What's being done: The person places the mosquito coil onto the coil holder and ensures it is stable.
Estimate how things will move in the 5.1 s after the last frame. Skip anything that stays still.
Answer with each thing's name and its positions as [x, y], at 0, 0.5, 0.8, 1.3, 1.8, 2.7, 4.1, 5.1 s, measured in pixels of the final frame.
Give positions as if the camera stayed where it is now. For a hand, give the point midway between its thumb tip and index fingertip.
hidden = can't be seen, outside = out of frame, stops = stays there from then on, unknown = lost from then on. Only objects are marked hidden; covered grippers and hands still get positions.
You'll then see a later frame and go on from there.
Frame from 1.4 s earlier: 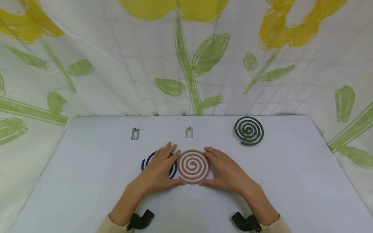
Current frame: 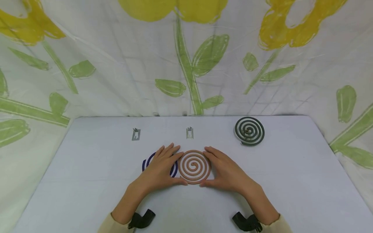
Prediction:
light brown spiral mosquito coil: [194, 167] [195, 166] [194, 165] [193, 162] [193, 159] [194, 154] [191, 131] [189, 126]
left hand: [183, 168] [183, 168] [183, 167] [183, 164] [182, 161] [182, 156] [180, 131] [178, 123]
right hand: [200, 168] [200, 168] [200, 166] [199, 164] [200, 161] [200, 156] [196, 134] [194, 123]

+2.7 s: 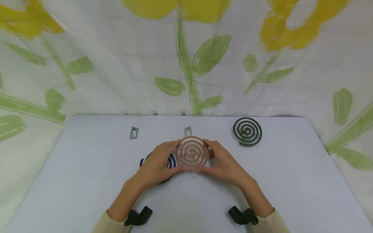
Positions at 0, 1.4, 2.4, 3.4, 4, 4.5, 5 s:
light brown spiral mosquito coil: [192, 153] [190, 131] [188, 126] stops
left hand: [180, 155] [179, 130] [177, 122] stops
right hand: [198, 155] [195, 134] [193, 122] [192, 117] [192, 120] stops

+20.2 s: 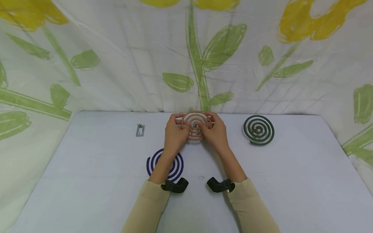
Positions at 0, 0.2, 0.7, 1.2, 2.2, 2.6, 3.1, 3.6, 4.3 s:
left hand: [185, 120] [185, 120] [185, 120] [186, 121] [185, 121] [184, 121] [184, 121] [171, 124] [167, 146]
right hand: [199, 117] [199, 118] [199, 118] [199, 118] [200, 119] [200, 119] [203, 117] [204, 115] [194, 132]

